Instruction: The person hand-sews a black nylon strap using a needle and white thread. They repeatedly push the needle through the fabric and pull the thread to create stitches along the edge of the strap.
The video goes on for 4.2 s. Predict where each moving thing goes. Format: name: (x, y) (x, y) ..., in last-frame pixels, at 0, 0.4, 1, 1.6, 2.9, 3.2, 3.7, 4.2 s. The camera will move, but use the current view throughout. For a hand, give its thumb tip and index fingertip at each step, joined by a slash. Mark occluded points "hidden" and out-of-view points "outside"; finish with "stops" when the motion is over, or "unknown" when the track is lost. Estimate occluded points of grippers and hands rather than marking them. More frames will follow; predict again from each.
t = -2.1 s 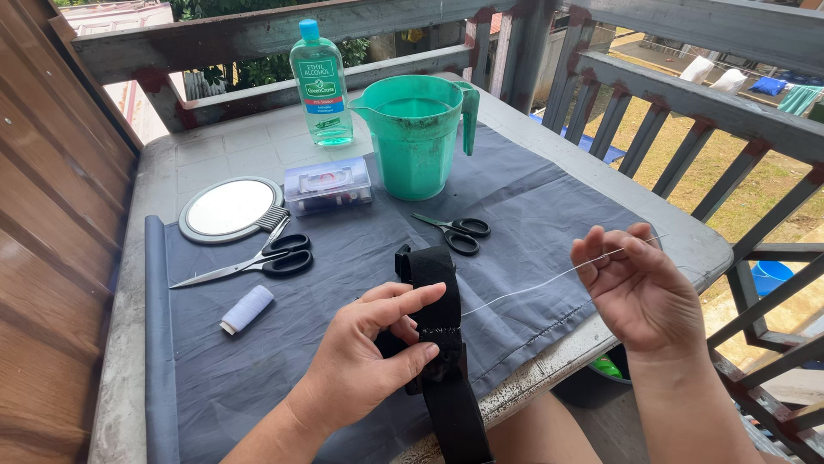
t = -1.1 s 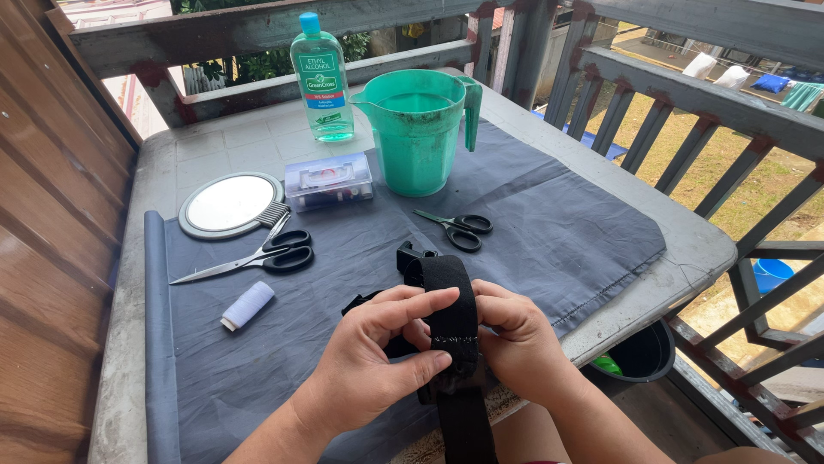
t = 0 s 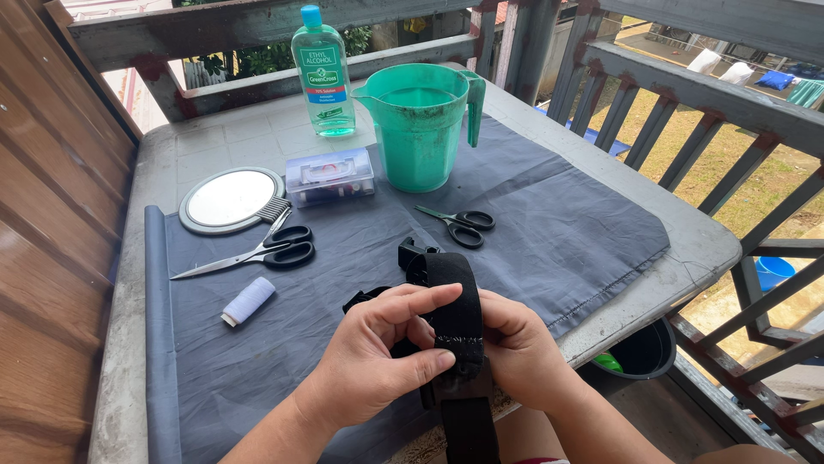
right hand: (456, 340)/(443, 314) (458, 337)/(443, 315) (459, 337)/(448, 324) (463, 337)/(453, 342) (457, 331)/(449, 322) stops

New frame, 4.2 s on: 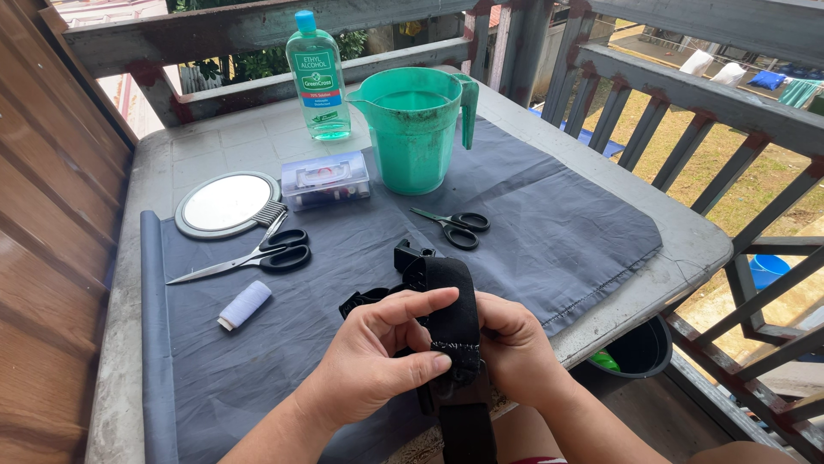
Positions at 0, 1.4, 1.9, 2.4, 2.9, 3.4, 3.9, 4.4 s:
left hand: (444, 366)/(457, 298) (452, 344)/(461, 304) (449, 344)/(459, 310) (442, 342)/(451, 308) (441, 338)/(453, 314) stops
right hand: (457, 339)/(444, 324) (455, 334)/(447, 319) (460, 335)/(451, 318) (460, 330)/(461, 327) stops

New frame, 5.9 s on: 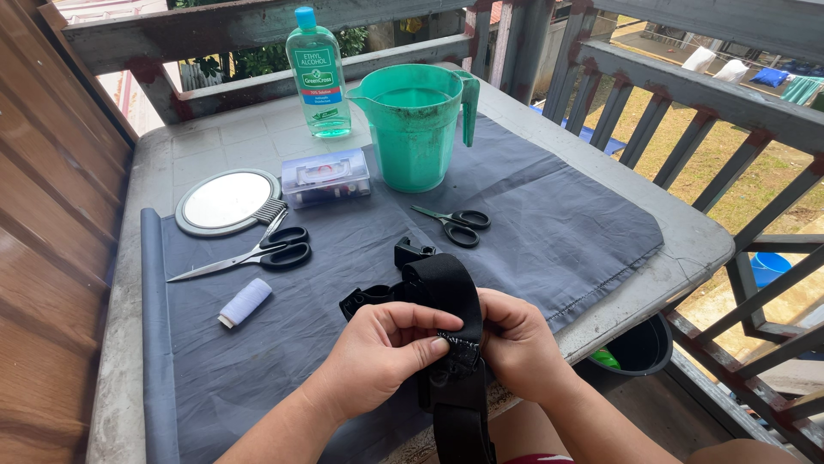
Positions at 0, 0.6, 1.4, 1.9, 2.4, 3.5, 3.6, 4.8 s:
left hand: (448, 346)/(461, 328) (444, 342)/(460, 325) (440, 337)/(452, 317) (433, 329)/(447, 314) (434, 329)/(450, 316) (441, 321)/(454, 310) (441, 323)/(452, 312) (444, 332)/(449, 314)

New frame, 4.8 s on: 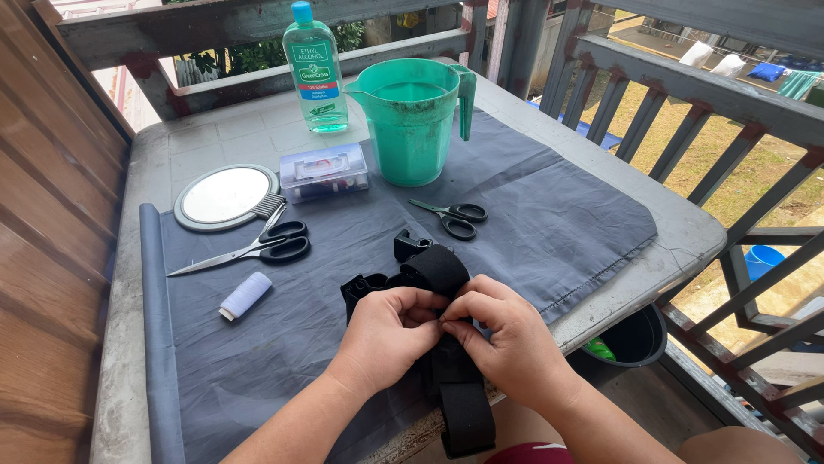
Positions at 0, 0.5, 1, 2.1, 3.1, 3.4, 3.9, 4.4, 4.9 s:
black nylon strap with plastic mount: (445, 335) (447, 339) (457, 335) (443, 318) (449, 325) (453, 312) (442, 296) stops
sewing needle with white thread: (442, 318) (461, 313) (646, 289) (693, 326) (478, 350) (474, 333) hidden hidden hidden
left hand: (443, 324)/(448, 307) (439, 333)/(443, 313) (454, 334)/(468, 319) (449, 322)/(454, 290) (464, 334)/(424, 260) (458, 336)/(426, 270) (444, 314)/(462, 278) (445, 315)/(462, 280) (444, 329)/(436, 314)
right hand: (449, 329)/(450, 322) (458, 314)/(467, 316) (673, 278)/(666, 278) (720, 333)/(704, 336) (464, 286)/(469, 291) (482, 266)/(489, 274) (505, 301)/(496, 298) (514, 298)/(506, 296) (516, 288)/(511, 287)

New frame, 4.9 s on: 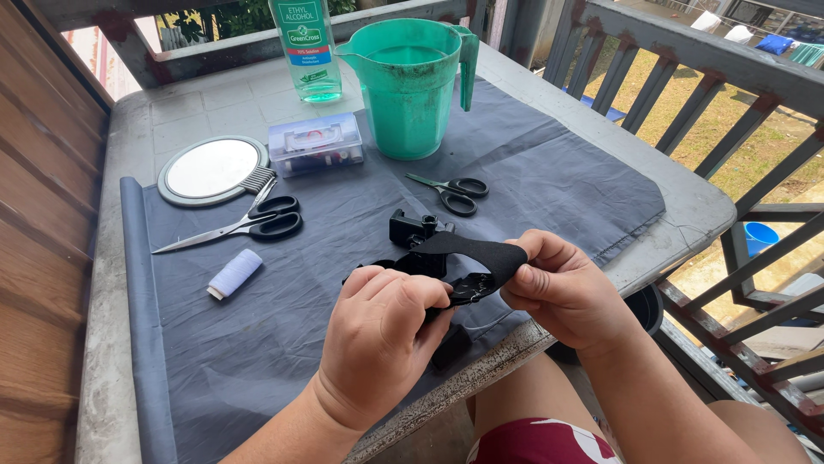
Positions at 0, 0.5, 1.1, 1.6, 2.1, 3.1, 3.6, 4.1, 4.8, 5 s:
black nylon strap with plastic mount: (447, 276) (460, 300) (451, 293) (451, 301) (450, 303) (451, 310) (449, 303) (448, 308) (459, 312) (460, 313)
sewing needle with white thread: hidden (487, 314) (494, 292) (479, 300) (475, 306) (468, 307) (480, 304) (466, 307) (495, 335) (495, 330)
left hand: (447, 313)/(439, 298) (467, 335)/(456, 293) (452, 317)/(455, 260) (456, 323)/(464, 270) (458, 324)/(469, 274) (463, 330)/(476, 285) (456, 324)/(460, 270) (464, 336)/(474, 279) (455, 334)/(468, 280) (454, 335)/(467, 281)
right hand: (524, 268)/(518, 266) (501, 255)/(499, 254) (509, 297)/(499, 283) (483, 312)/(498, 310) (479, 318)/(495, 315) (473, 316)/(488, 315) (488, 322)/(496, 308) (476, 323)/(480, 305) (477, 310)/(457, 276) (482, 314)/(464, 286)

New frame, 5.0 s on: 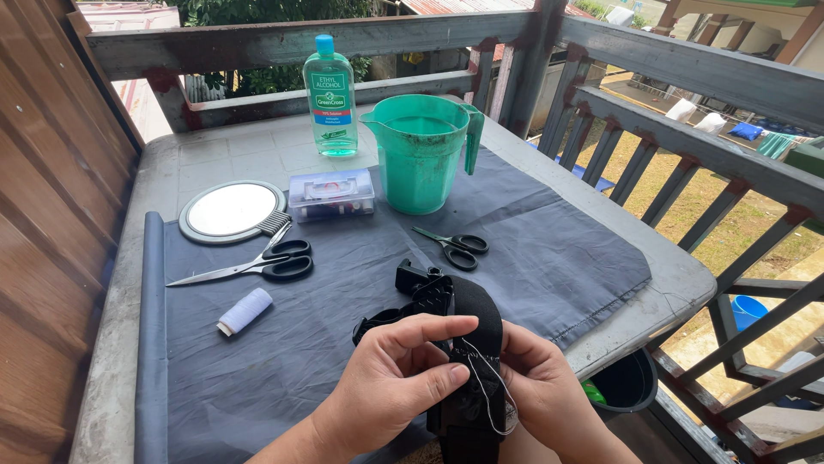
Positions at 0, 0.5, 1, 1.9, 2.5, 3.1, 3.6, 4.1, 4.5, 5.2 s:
sewing needle with white thread: (496, 378) (569, 319) (657, 286) (502, 343) hidden hidden hidden hidden hidden hidden
left hand: (460, 377)/(474, 328) (450, 365)/(463, 315) (451, 364)/(464, 317) (463, 377)/(478, 315) (458, 376)/(475, 319) (459, 373)/(475, 320) (458, 372)/(474, 322) (454, 369)/(470, 324) (443, 357)/(456, 321) (442, 349)/(458, 323)
right hand: (484, 361)/(467, 334) (602, 327)/(590, 329) (663, 291)/(651, 303) (491, 353)/(488, 348) (476, 356)/(480, 359) (476, 355)/(478, 357) (472, 358)/(467, 347) (468, 354)/(463, 350) (466, 363)/(457, 358) (464, 360)/(453, 354)

